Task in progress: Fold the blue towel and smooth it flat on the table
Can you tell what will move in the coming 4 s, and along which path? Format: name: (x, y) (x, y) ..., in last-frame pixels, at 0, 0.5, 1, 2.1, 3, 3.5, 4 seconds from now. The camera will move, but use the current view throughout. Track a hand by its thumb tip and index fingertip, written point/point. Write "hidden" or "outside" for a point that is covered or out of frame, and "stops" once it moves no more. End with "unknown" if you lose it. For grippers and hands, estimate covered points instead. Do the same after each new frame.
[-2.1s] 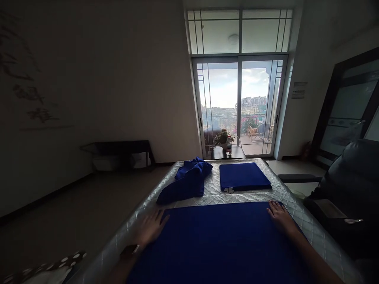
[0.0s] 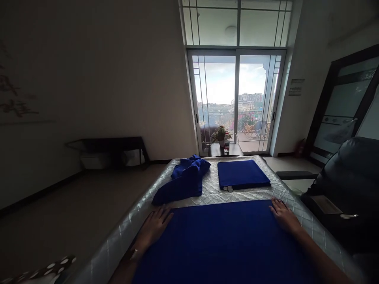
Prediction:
left hand: (165, 221)/(173, 213) (209, 212)/(209, 202) (180, 216)/(178, 207) (192, 213)/(189, 204) (173, 215)/(173, 206) (206, 220)/(207, 208) (172, 216)/(170, 208)
right hand: (269, 210)/(267, 202) (272, 209)/(271, 200) (257, 207)/(255, 198) (274, 211)/(275, 201) (247, 208)/(244, 198) (232, 218)/(231, 207) (271, 210)/(270, 201)

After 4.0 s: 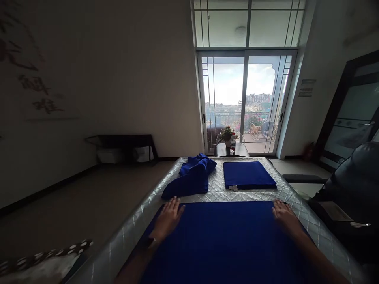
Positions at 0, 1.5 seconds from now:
left hand: (180, 210)/(178, 202) (276, 259)/(278, 233)
right hand: (276, 210)/(275, 202) (205, 260)/(188, 246)

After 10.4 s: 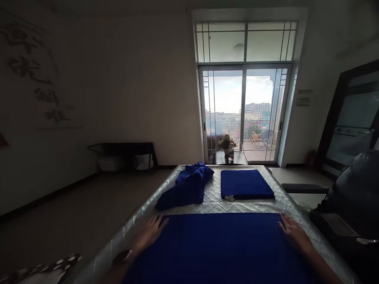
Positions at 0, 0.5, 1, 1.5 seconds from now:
left hand: (167, 220)/(166, 214) (216, 229)/(217, 217) (206, 232)/(208, 219) (163, 231)/(166, 223)
right hand: (280, 224)/(281, 214) (269, 224)/(266, 213) (231, 229)/(232, 217) (270, 227)/(266, 216)

